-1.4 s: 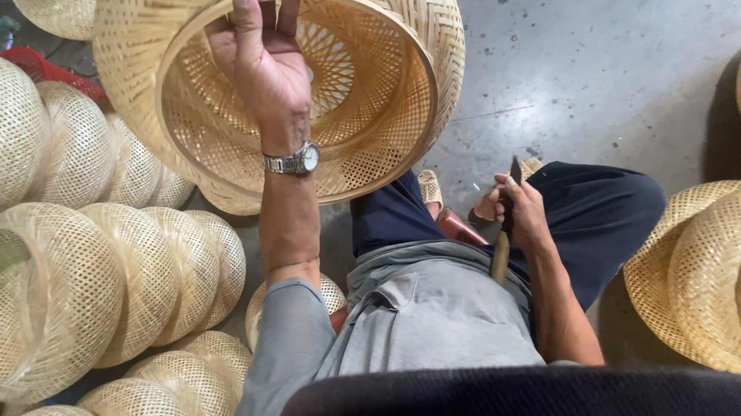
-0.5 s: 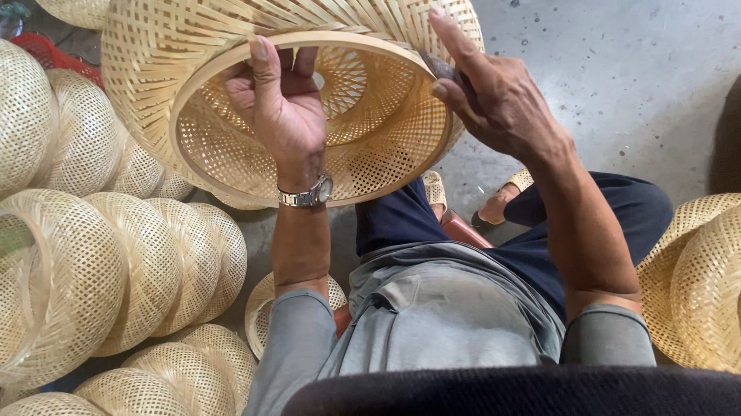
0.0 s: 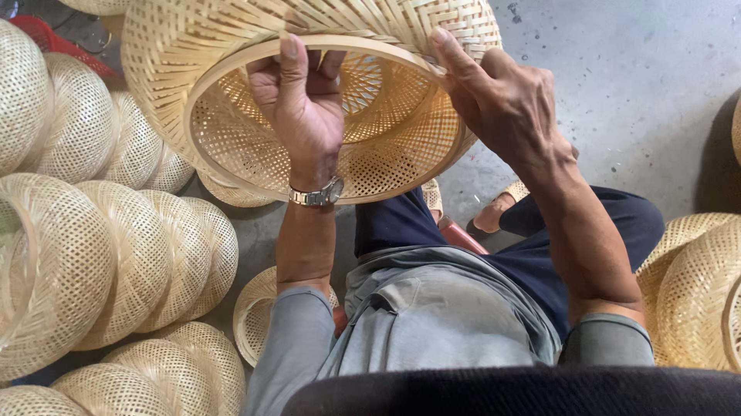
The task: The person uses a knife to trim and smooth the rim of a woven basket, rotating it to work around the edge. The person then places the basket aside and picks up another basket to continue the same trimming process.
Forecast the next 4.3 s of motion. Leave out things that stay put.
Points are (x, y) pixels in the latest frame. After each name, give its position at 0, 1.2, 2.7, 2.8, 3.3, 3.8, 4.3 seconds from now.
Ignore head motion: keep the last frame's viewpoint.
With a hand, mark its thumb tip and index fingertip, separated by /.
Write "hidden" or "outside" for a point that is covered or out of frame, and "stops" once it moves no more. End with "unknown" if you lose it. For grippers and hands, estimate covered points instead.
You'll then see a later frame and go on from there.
large woven bamboo basket: (313, 72) (390, 65) (460, 80) (458, 86) (440, 102) (441, 100) (448, 100)
wooden-handled knife: (463, 83) hidden hidden (584, 166) (563, 201) (564, 214) (567, 197)
left hand: (290, 46)/(283, 33) (309, 34)/(312, 22) (322, 121)/(305, 95) (319, 118)/(304, 94) (291, 111)/(296, 95) (282, 127)/(273, 101) (302, 130)/(282, 96)
right hand: (448, 74)/(444, 36) (514, 87)/(595, 33) (571, 130)/(625, 102) (568, 138)/(622, 111) (538, 156)/(594, 133) (557, 162)/(609, 144) (561, 158)/(585, 140)

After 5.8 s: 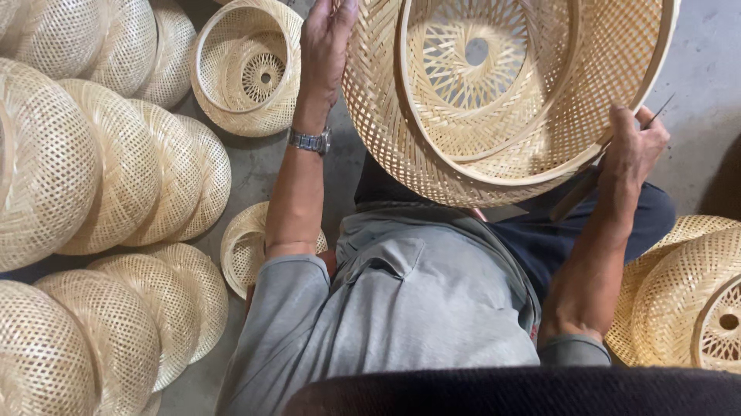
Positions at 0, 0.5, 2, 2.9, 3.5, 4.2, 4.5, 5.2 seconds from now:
large woven bamboo basket: (504, 67) (485, 75) (499, 80) (509, 53) (512, 93) (523, 107) (532, 106) (574, 122)
wooden-handled knife: (608, 162) (614, 135) (648, 176) (513, 241) (569, 181) (592, 153) (613, 142) (662, 142)
left hand: (348, 6)/outside (329, 27)/(341, 12) (518, 57)/(486, 72) outside (498, 5)/(490, 14) unknown
right hand: (620, 110)/(616, 103) (614, 91)/(623, 84) (688, 115)/(661, 117) (519, 208)/(508, 199) (595, 142)/(575, 129) (592, 117)/(578, 117) (611, 103)/(597, 106) (693, 75)/(696, 85)

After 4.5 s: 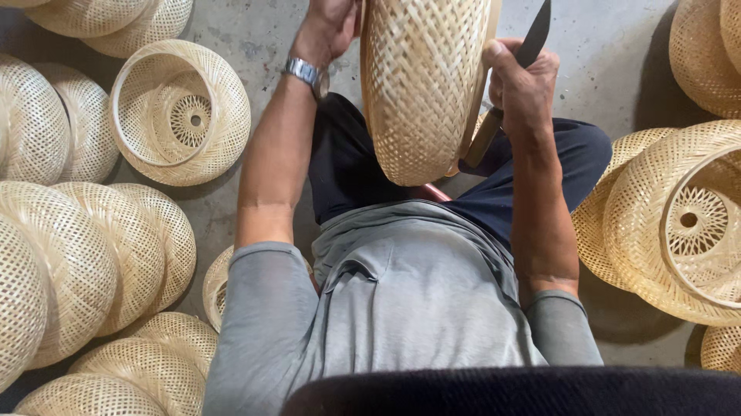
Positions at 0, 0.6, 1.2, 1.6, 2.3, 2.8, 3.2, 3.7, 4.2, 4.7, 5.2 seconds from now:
large woven bamboo basket: (426, 75) (476, 74) (457, 62) (439, 64) (425, 68) (422, 73) (425, 80) (460, 80) (470, 71) (448, 61) (420, 53)
wooden-handled knife: (509, 83) (557, 67) (546, 119) (514, 157) (497, 127) (508, 88) (510, 78) (536, 73) (563, 78) (504, 183) (492, 189)
right hand: (493, 48)/(483, 55) outside/(563, 4) (549, 69)/(526, 77) (520, 108)/(499, 113) (478, 96)/(471, 95) (489, 55)/(479, 59) (490, 38)/(482, 45) (532, 9)/(534, 20) outside/(570, 19) (501, 139)/(489, 144) (492, 157)/(473, 157)

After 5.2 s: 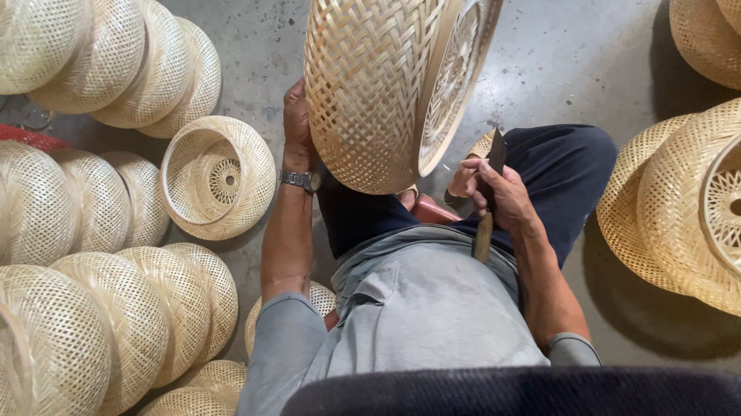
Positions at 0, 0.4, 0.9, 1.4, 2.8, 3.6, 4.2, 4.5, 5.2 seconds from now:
large woven bamboo basket: (396, 79) (394, 76) (394, 76) (399, 80) (402, 83) (406, 84) (408, 90) (400, 84) (391, 84)
wooden-handled knife: (490, 194) (495, 176) (484, 105) (452, 96) (489, 86) (473, 86) hidden hidden (489, 65)
left hand: (312, 80)/(332, 71) (305, 94)/(327, 87) (307, 94)/(327, 94) (310, 97)/(332, 94) (314, 107)/(332, 113) (315, 111)/(334, 116) (315, 108)/(337, 109) (312, 109)/(331, 108) (297, 98)/(317, 96)
right hand: (483, 163)/(466, 165) (493, 145)/(468, 138) (466, 115)/(477, 63) (430, 112)/(433, 41) (482, 91)/(488, 30) (457, 100)/(459, 39) (473, 82)/(474, 46) (646, 5)/outside (475, 80)/(490, 6)

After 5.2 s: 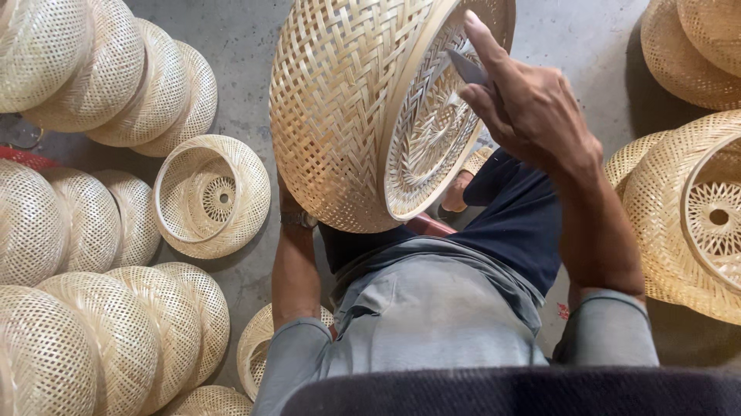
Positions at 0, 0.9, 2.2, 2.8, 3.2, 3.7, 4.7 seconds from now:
large woven bamboo basket: (388, 98) (384, 95) (351, 90) (343, 82) (350, 82) (317, 86) (253, 72)
wooden-handled knife: (480, 79) (469, 48) (531, 147) (509, 124) (507, 120) (502, 119) (460, 117)
left hand: (298, 111)/(317, 109) (305, 129)/(320, 127) (294, 122)/(310, 109) (292, 124)/(307, 110) (292, 119)/(307, 103) (289, 121)/(305, 104) (211, 126)/(226, 101)
right hand: (468, 93)/(480, 25) (456, 65)/(448, 27) (541, 82)/(523, 89) (506, 69)/(498, 81) (510, 60)/(495, 78) (502, 55)/(495, 73) (446, 114)/(471, 66)

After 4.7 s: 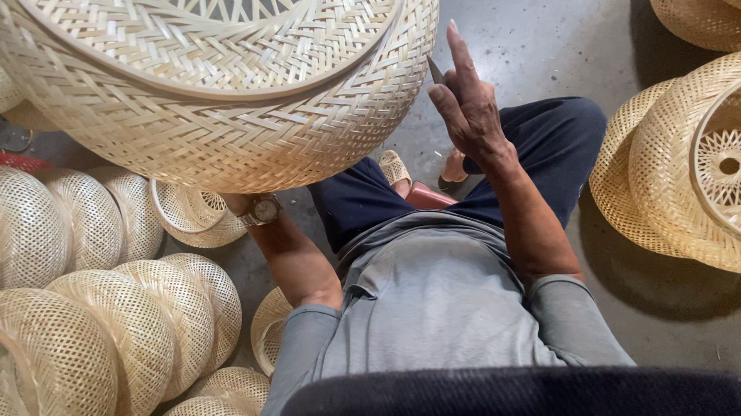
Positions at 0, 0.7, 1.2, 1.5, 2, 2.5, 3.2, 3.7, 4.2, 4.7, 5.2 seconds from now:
large woven bamboo basket: (226, 64) (229, 61) (244, 55) (242, 57) (281, 74) (308, 75) (352, 87) (374, 94) (419, 88) (455, 78) (435, 82)
wooden-handled knife: (449, 92) (458, 92) (481, 114) (468, 136) (458, 131) (461, 137) (446, 98) (447, 83) (473, 70) (471, 87) (468, 106)
left hand: (191, 127)/(202, 99) (189, 127)/(200, 96) (189, 121)/(201, 88) (184, 121)/(196, 85) (194, 131)/(204, 93) (234, 110)/(233, 89) (262, 50)/(280, 43) (289, 23)/(305, 28) (331, 97)/(375, 93) (380, 95)/(408, 98) (364, 64)/(391, 66)
right hand: (434, 90)/(457, 33) (440, 74)/(442, 37) (468, 68)/(475, 32) (446, 90)/(447, 51) (435, 80)/(433, 52) (425, 80)/(421, 52) (410, 81)/(416, 81) (417, 44)/(417, 55) outside/(478, 13) unknown

